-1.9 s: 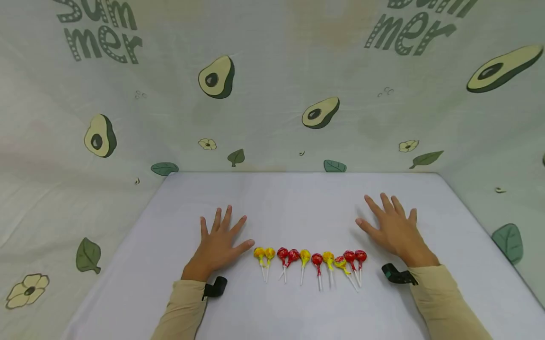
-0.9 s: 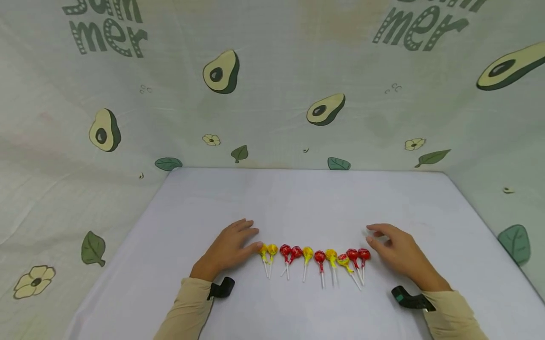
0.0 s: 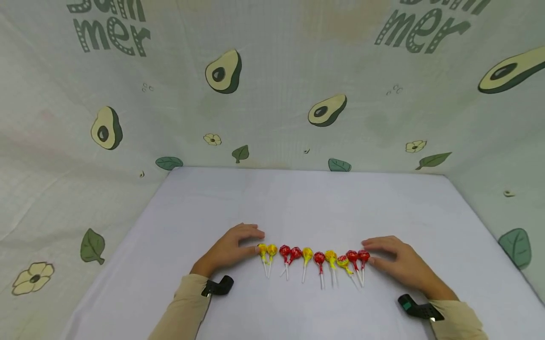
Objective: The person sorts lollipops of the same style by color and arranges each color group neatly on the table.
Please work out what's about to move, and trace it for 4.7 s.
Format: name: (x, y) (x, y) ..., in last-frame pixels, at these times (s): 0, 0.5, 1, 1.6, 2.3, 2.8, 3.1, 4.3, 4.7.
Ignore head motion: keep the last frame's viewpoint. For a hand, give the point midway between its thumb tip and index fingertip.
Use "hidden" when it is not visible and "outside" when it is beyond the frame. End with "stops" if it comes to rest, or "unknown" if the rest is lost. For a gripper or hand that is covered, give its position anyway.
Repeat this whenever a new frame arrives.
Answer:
red lollipop: (364, 258) (364, 258) (364, 258) (364, 256) (359, 248) (359, 246) (358, 245) (349, 225) (342, 217)
right hand: (369, 257) (367, 258) (365, 259) (367, 257) (363, 249) (363, 246) (362, 245) (353, 225) (346, 217)

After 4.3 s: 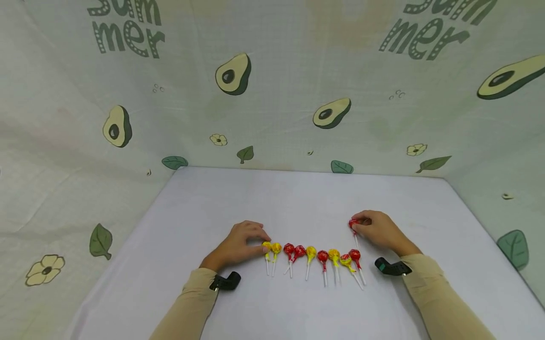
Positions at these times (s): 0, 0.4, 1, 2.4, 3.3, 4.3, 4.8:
red lollipop: (353, 226) (345, 218) (330, 206) (301, 196) (296, 193) stops
right hand: (356, 226) (349, 217) (333, 205) (304, 194) (300, 190) (308, 189) (304, 190)

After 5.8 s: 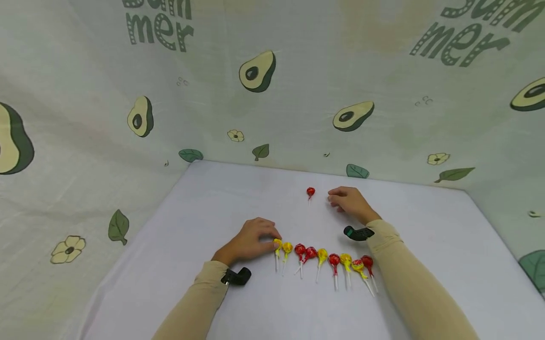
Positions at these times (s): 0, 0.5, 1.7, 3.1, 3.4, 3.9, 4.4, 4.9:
yellow lollipop: (278, 245) (278, 245) (279, 244) (275, 232) (279, 231) (281, 224) (287, 215) (298, 212)
left hand: (280, 246) (281, 247) (281, 247) (278, 232) (282, 232) (283, 223) (290, 213) (301, 213)
right hand: (332, 197) (351, 210) (375, 246) (373, 265) stops

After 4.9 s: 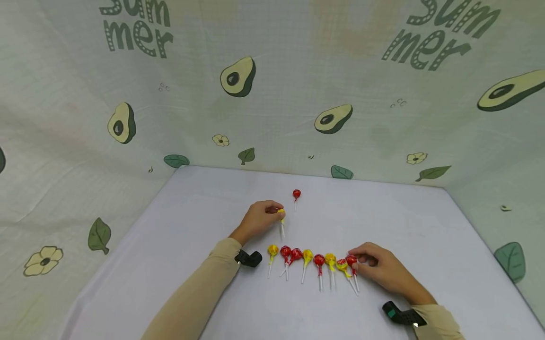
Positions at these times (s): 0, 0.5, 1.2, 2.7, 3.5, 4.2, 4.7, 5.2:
yellow lollipop: (282, 213) (289, 213) (294, 213) stops
left hand: (285, 214) (293, 212) (298, 213) (299, 213) (289, 217) (281, 239) (275, 245) (275, 254)

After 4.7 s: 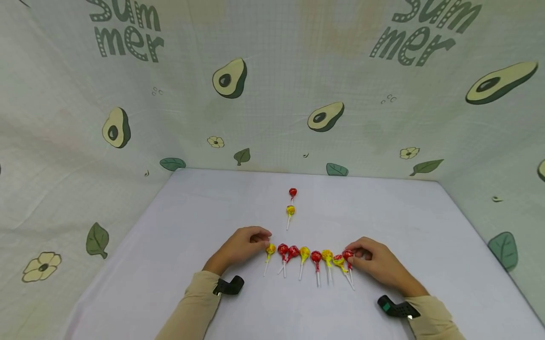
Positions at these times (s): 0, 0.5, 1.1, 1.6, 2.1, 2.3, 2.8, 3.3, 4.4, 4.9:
red lollipop: (348, 256) (348, 257) (350, 257) (352, 254) (353, 249) (354, 246) (350, 232) (334, 221) (317, 206) (311, 200)
right hand: (350, 259) (351, 259) (352, 258) (355, 257) (356, 249) (358, 245) (354, 233) (338, 222) (320, 205) (315, 200)

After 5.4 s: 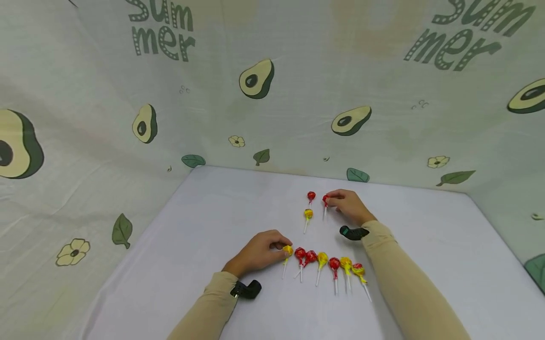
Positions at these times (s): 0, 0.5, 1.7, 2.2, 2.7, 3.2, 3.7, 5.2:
yellow lollipop: (288, 251) (288, 251) (288, 251) (288, 251) (288, 251) (288, 249) (288, 249) (285, 239)
left hand: (292, 254) (292, 253) (292, 253) (292, 252) (292, 252) (292, 251) (291, 249) (287, 240)
right hand: (329, 200) (325, 197) (323, 195) (327, 197) (326, 198) (336, 201) (342, 214) (364, 259)

